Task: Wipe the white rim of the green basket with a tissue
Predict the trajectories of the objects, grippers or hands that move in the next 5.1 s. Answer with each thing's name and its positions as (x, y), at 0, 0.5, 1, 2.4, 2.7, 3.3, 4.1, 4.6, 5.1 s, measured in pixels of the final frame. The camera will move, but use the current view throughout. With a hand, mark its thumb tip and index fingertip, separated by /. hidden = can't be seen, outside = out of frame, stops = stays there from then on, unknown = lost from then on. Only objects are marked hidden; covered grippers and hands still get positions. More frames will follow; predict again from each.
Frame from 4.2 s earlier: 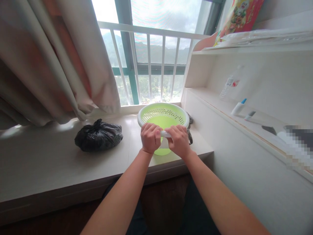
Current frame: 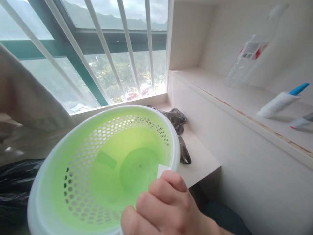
green plastic basket with white rim: (112, 173) (124, 169) (125, 175) (109, 141) (105, 142) (109, 141) stops
white tissue: (163, 171) (138, 210) (140, 204) (126, 160) (128, 161) (123, 162) (129, 163) stops
right hand: (132, 218)/(132, 218) (144, 192)/(134, 196) (146, 185)/(134, 188) (127, 157)/(120, 161) (125, 157)/(120, 161) (124, 159)/(119, 162) (129, 158)/(122, 160) (128, 158)/(124, 159) (130, 158)/(122, 158)

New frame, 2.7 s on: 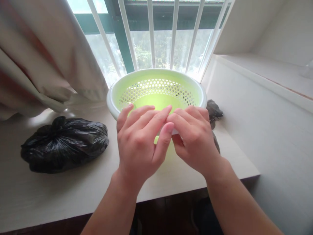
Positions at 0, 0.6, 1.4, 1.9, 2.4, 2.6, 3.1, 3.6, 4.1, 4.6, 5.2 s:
left hand: (165, 124)/(172, 110) (156, 127)/(166, 121) (162, 132)/(170, 124) (160, 130)/(169, 124) (161, 131)/(169, 126) stops
right hand: (172, 127)/(167, 130) (171, 128)/(165, 130) (176, 129)/(169, 129) (175, 129)/(170, 129) (176, 129)/(170, 127) (175, 130)/(170, 127) (176, 130)/(170, 127) (178, 129)/(169, 127) (181, 129)/(170, 126) (182, 129)/(171, 127) (180, 130)/(170, 127)

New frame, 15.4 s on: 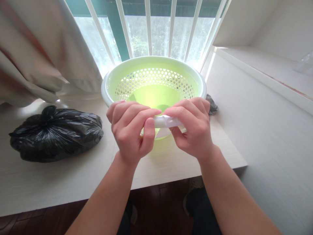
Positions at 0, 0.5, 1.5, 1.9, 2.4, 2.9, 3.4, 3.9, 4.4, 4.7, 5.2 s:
white tissue: (171, 123) (171, 123) (171, 123) (171, 123) (173, 122) (174, 121) (175, 120) (178, 120) stops

